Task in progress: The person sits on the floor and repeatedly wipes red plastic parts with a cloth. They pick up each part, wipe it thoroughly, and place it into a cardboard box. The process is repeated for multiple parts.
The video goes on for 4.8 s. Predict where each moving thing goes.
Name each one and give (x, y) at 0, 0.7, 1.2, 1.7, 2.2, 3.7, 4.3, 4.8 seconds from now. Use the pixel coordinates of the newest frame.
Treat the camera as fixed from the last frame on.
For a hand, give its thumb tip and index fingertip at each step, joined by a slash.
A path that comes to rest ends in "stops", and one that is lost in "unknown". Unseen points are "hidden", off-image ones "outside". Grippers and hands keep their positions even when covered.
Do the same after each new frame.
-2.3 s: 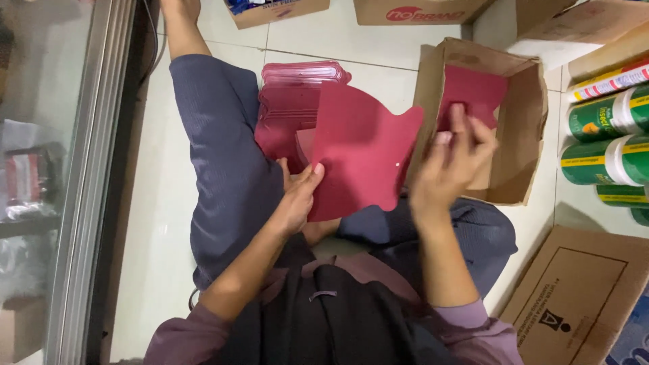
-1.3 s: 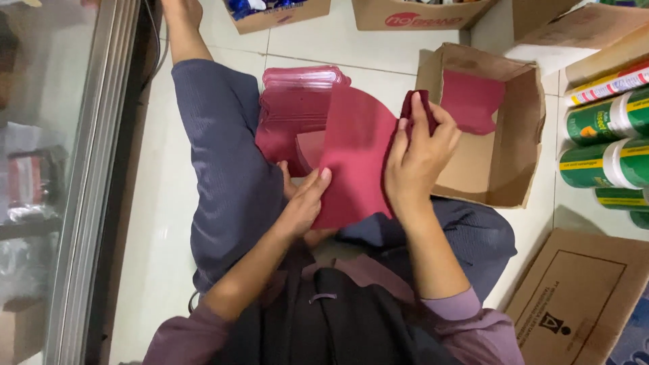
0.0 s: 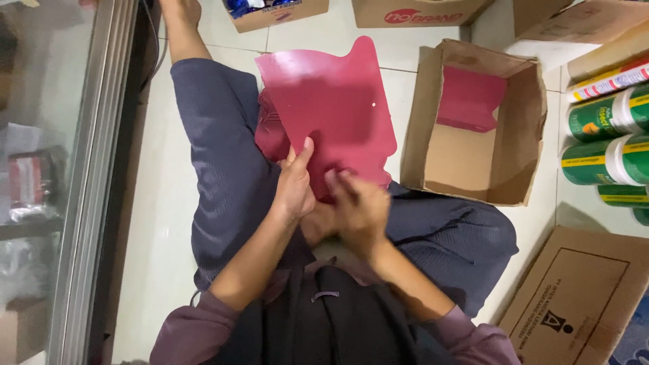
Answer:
red plastic panel with wavy edge: (333, 117) (394, 207) (502, 103) (473, 98) (471, 91) (466, 98) stops
red plastic panel with wavy edge: (354, 136) (354, 136) (354, 136) (354, 136) (354, 136) (335, 133) (353, 139) (345, 164)
dark maroon cloth: (340, 180) (440, 204) (497, 141) (451, 140) (479, 134) hidden (324, 170) (442, 116)
left hand: (308, 136)/(300, 123) (349, 177)/(380, 150) (330, 195)/(318, 160) (333, 190)/(320, 160) (326, 181)/(317, 157) (330, 148)/(292, 112) (309, 132)/(284, 157) (304, 148)/(293, 147)
right hand: (332, 182)/(329, 167) (434, 183)/(419, 180) (513, 129)/(505, 140) (466, 119)/(470, 133) (469, 113)/(480, 126) (375, 166)/(377, 163) (316, 193)/(317, 164) (453, 102)/(461, 95)

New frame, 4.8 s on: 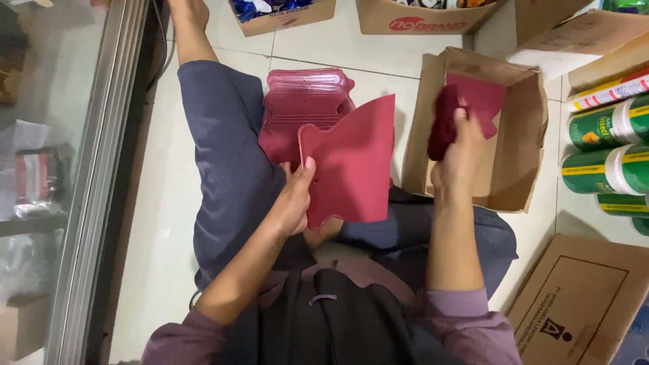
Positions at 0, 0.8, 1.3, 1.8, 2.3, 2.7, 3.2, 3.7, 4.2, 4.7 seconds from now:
red plastic panel with wavy edge: (349, 165) (352, 166) (353, 164) (381, 157) (357, 139) (359, 130) (352, 122) (326, 119) (358, 129) (363, 144)
dark maroon cloth: (444, 122) (372, 120) (382, 119) (332, 136) (319, 174) (328, 174) (335, 185) (390, 195) (334, 193) (375, 141)
left hand: (308, 150)/(296, 149) (319, 169)/(285, 162) (328, 167)/(286, 164) (315, 167)/(285, 162) (284, 142)/(331, 133) (319, 110)/(287, 148) (312, 109)/(285, 149) (272, 114)/(304, 108) (323, 140)/(302, 150) (327, 168)/(290, 164)
right hand: (455, 108)/(463, 101) (364, 139)/(373, 103) (358, 147)/(379, 108) (326, 163)/(326, 130) (314, 191)/(308, 165) (321, 192)/(321, 167) (331, 202)/(335, 177) (419, 167)/(389, 164) (319, 223)/(326, 186) (364, 152)/(369, 133)

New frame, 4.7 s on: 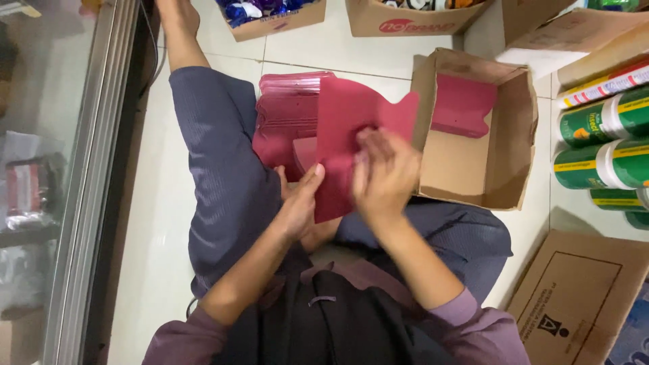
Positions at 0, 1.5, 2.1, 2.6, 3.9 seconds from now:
red plastic panel with wavy edge: (358, 145) (358, 151) (341, 121) (343, 135) (464, 104)
dark maroon cloth: (369, 142) (371, 124) (332, 182) (404, 190) (439, 140)
left hand: (323, 170)/(285, 166) (325, 164)/(296, 163) (307, 135)/(297, 140) (327, 177)/(323, 163) (324, 202)/(335, 171)
right hand: (359, 153)/(363, 135) (359, 137)/(361, 116) (333, 181)/(338, 167) (421, 156)/(403, 172) (453, 117)/(454, 132)

